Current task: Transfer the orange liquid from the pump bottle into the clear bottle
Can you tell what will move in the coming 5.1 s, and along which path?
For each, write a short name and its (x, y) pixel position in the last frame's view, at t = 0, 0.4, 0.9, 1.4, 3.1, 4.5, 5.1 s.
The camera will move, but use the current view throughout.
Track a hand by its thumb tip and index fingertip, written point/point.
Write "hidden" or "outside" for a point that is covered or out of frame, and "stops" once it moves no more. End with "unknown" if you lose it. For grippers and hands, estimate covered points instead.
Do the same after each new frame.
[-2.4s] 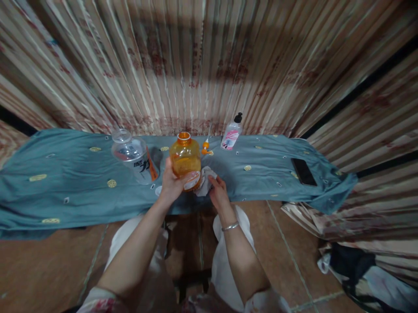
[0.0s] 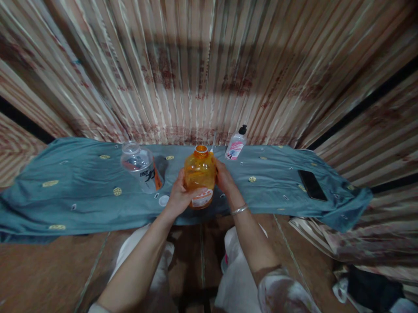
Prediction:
orange translucent bottle: (201, 177) (200, 172) (206, 168) (197, 167) (198, 173) (196, 164) (195, 167)
left hand: (207, 189)/(196, 170) (207, 184)/(194, 168) (207, 177)/(195, 163) (214, 181)/(186, 159) (212, 189)/(193, 165) (200, 176)/(185, 158) (203, 178)/(187, 162)
right hand: (209, 156)/(203, 160) (204, 177)/(199, 180) (214, 175)/(208, 177) (212, 178)/(207, 176) (206, 170)/(204, 176) (210, 176)/(205, 175) (210, 175)/(204, 174)

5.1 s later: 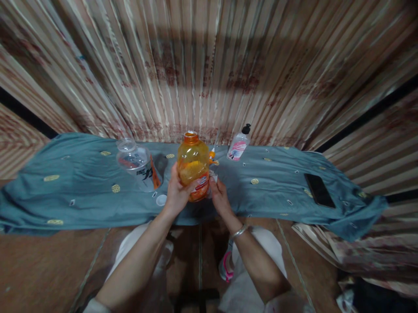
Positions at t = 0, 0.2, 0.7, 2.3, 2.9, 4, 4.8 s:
orange translucent bottle: (194, 167) (200, 170) (206, 174) (208, 179) (196, 174) (191, 168) (189, 175)
small white wiping cloth: (212, 183) (217, 177) (223, 176) hidden hidden (201, 197) (199, 205)
left hand: (202, 179)/(186, 161) (205, 183)/(188, 166) (207, 184)/(195, 168) (218, 195)/(200, 168) (208, 187)/(189, 165) (203, 183)/(177, 158) (198, 191)/(185, 167)
right hand: (210, 176)/(204, 175) (216, 170)/(209, 170) (221, 168)/(213, 166) (216, 156)/(209, 159) (204, 173)/(197, 175) (204, 183)/(201, 183) unknown

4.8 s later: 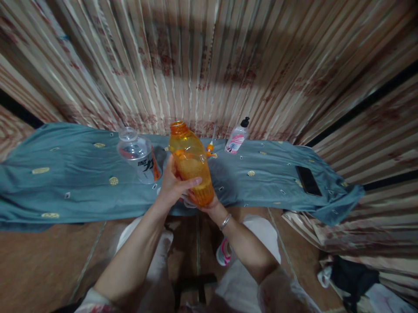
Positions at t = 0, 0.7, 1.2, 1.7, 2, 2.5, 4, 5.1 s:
orange translucent bottle: (192, 165) (185, 158) (180, 158) (181, 159) (182, 160) (181, 162) (203, 168) (206, 169)
orange pump head with tube: (210, 150) (210, 150) (210, 150) (210, 150) (210, 150) hidden (297, 136) (228, 151)
small white wiping cloth: (199, 196) (197, 203) (207, 181) (201, 182) (207, 189) stops
left hand: (202, 179)/(187, 158) (200, 174)/(175, 150) (194, 172)/(169, 148) unknown

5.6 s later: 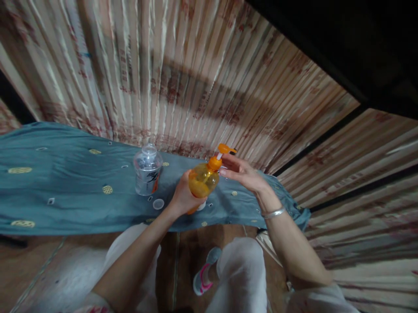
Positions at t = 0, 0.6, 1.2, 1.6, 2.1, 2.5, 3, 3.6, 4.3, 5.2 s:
orange translucent bottle: (202, 183) (201, 185) (200, 185) (201, 185) (200, 185) (203, 185) (200, 184) (201, 184) (207, 194) (202, 188)
left hand: (206, 196)/(198, 174) (206, 198)/(196, 175) (205, 197)/(196, 175) (206, 198)/(199, 176) (205, 196)/(202, 178) (207, 198)/(203, 180) (205, 197)/(200, 178) (207, 197)/(200, 178) (212, 207)/(205, 181) (209, 199)/(202, 178)
right hand: (221, 173)/(214, 160) (211, 164)/(208, 157) (204, 167)/(212, 152) (209, 164)/(207, 158) (202, 168)/(212, 164) (212, 166)/(209, 159) (200, 166)/(212, 163) (204, 163)/(211, 163) (219, 168)/(199, 156) (202, 162)/(204, 167)

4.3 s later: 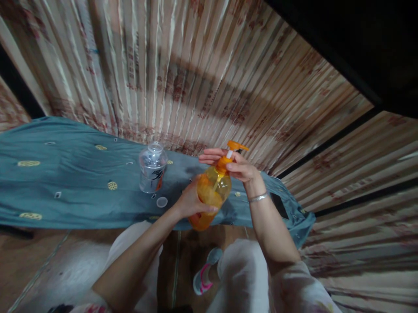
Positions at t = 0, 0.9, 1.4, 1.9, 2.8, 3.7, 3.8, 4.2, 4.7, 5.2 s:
orange translucent bottle: (212, 194) (206, 188) (196, 184) (193, 184) (195, 188) stops
orange pump head with tube: (230, 153) (228, 162) (213, 158) (207, 163) (202, 164) stops
left hand: (217, 208)/(210, 181) (213, 199)/(206, 177) (206, 193)/(197, 175) (205, 194)/(190, 168) (201, 176)/(197, 165) (200, 175)/(199, 166) (200, 175)/(199, 167) (203, 181)/(197, 165) (199, 174)/(198, 167) (199, 178)/(196, 166)
right hand: (227, 168)/(205, 155) (207, 161)/(209, 167) (195, 157)/(197, 165) (190, 161)/(195, 170) (198, 172)/(194, 170) (195, 172)/(195, 169) (197, 171)/(196, 170) (194, 169)/(202, 170) (196, 172)/(195, 170) (193, 168)/(201, 171)

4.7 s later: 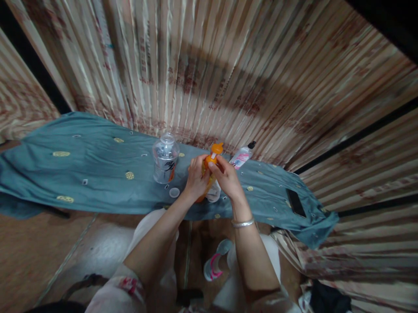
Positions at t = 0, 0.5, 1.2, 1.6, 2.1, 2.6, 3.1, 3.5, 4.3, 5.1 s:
left hand: (210, 166)/(209, 159) (210, 169)/(208, 157) (211, 171)/(209, 158) (211, 167)/(210, 161) (212, 174)/(209, 158) (211, 175)/(206, 155) (211, 175)/(206, 154) (211, 175)/(207, 155) (210, 173)/(206, 156) (214, 175)/(203, 153)
right hand: (208, 163)/(206, 161) (205, 159)/(213, 162) (206, 161)/(213, 161) (206, 164)/(207, 161) (204, 162)/(212, 159) (202, 162)/(211, 157) (204, 160)/(211, 160) (205, 162)/(207, 161) (205, 161)/(208, 164) (204, 174)/(209, 163)

